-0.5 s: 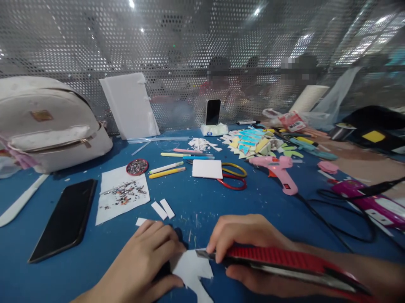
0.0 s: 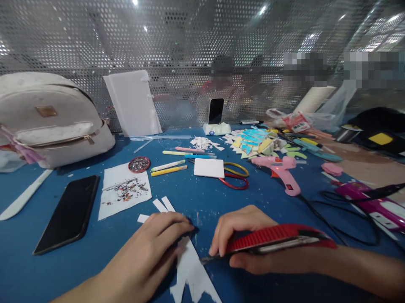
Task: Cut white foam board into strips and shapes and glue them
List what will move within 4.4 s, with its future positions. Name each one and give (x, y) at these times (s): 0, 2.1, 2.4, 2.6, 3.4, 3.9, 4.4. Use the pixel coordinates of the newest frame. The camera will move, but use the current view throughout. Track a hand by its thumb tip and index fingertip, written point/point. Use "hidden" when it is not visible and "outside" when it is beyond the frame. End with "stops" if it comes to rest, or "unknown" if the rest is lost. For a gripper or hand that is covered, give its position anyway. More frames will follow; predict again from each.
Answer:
red utility knife: (272, 241) (234, 278) (252, 288) (319, 276) (230, 250) (223, 217) (211, 209)
jagged white foam board piece: (192, 272) (193, 263) (194, 268) (192, 273) (211, 270) (211, 234) (202, 234)
notched white foam board offcut: hidden hidden hidden hidden (168, 259) (164, 154) (166, 160)
left hand: (179, 253)/(197, 230) (193, 283)/(206, 248) (190, 282)/(209, 244) (187, 291)/(203, 241) (183, 267)/(160, 245) (173, 147)/(170, 142) (166, 209)/(175, 213)
right hand: (229, 271)/(221, 262) (246, 292)/(242, 301) outside (285, 284)/(267, 282) (210, 268)/(226, 269) (216, 227)/(211, 224) (205, 222)/(202, 222)

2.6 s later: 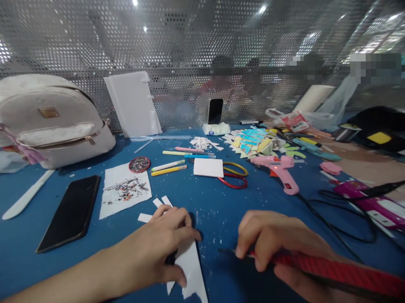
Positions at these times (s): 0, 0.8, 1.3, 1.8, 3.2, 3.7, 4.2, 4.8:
red utility knife: (310, 268) (227, 247) (221, 216) (210, 207) hidden (222, 245) (231, 260) (224, 243)
jagged white foam board piece: (191, 269) (208, 262) (208, 231) (201, 232) (202, 235) (201, 233) (202, 232) (205, 236)
notched white foam board offcut: hidden (167, 256) (164, 155) (166, 160) stops
left hand: (186, 288)/(202, 239) (181, 263)/(160, 242) (172, 147)/(170, 143) (165, 208)/(175, 212) (194, 235)/(201, 241) (197, 232)/(203, 236) (199, 231)/(202, 237) (203, 242)/(206, 239)
right hand: (278, 276)/(261, 276) (208, 264)/(223, 265) (214, 225)/(210, 222) (204, 220)/(201, 220) unknown

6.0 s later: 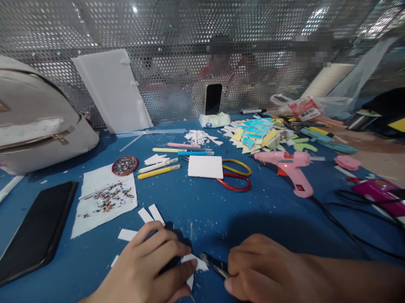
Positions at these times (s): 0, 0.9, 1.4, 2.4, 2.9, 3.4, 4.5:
red utility knife: (220, 270) (225, 282) (237, 290) (234, 290) (233, 290) hidden (261, 297)
left hand: (192, 282)/(197, 266) (195, 281)/(196, 265) (194, 280)/(197, 264) (193, 283)/(194, 271) (194, 282)/(194, 269) (196, 287)/(197, 258) (186, 257)/(201, 247)
right hand: (239, 299)/(234, 296) (230, 295)/outside (240, 291)/outside unknown

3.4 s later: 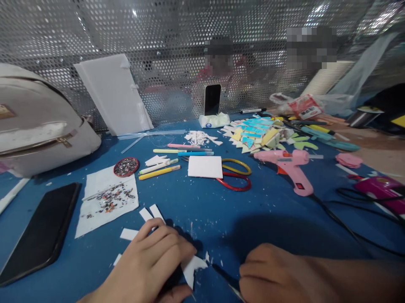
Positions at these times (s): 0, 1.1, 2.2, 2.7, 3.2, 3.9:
red utility knife: hidden (258, 293) hidden (219, 291) (220, 288) outside
left hand: (196, 284)/(197, 256) (186, 255)/(200, 245) (191, 259)/(187, 274) (193, 261)/(190, 273) (194, 265)/(194, 273) (197, 273)/(197, 275)

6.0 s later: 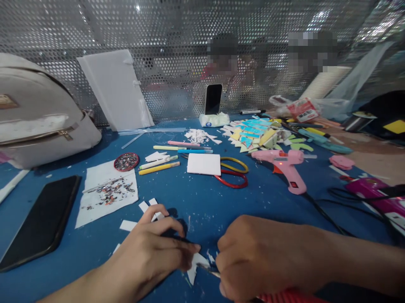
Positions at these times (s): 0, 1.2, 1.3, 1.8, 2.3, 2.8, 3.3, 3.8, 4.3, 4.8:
red utility knife: (275, 296) (226, 283) (225, 280) (223, 281) (225, 278) (222, 282) (220, 276) (221, 283) (217, 267) (220, 268)
jagged white foam board piece: (196, 265) (196, 263) (196, 263) (195, 263) (195, 263) (195, 265) (195, 264) (196, 265) (197, 257) (196, 252)
left hand: (188, 267)/(191, 268) (190, 260)/(191, 267) (190, 261)/(192, 267) (189, 260)/(192, 268) (190, 261)/(192, 268) (190, 263)/(190, 269) (188, 264)/(190, 269) (191, 261)/(193, 269) (185, 259)/(191, 261) (186, 247)/(183, 263)
right hand: (235, 302)/outside (230, 289)/(270, 299) (229, 284)/(261, 299) (232, 298)/outside outside outside outside outside (238, 291)/(234, 291) (221, 284)/(235, 288)

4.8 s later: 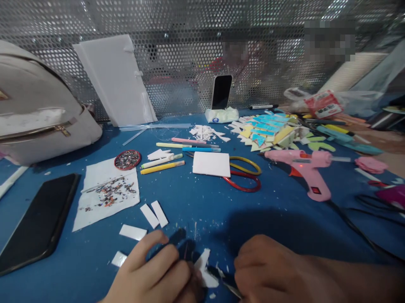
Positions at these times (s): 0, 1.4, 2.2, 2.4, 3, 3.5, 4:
red utility knife: (233, 290) (234, 291) (232, 285) (234, 285) (233, 286) outside outside
left hand: (193, 264)/(189, 280) (201, 271)/(200, 282) (199, 270)/(193, 287) (198, 265)/(195, 285) (200, 266)/(190, 276) (204, 269)/(198, 269) (194, 261)/(192, 267)

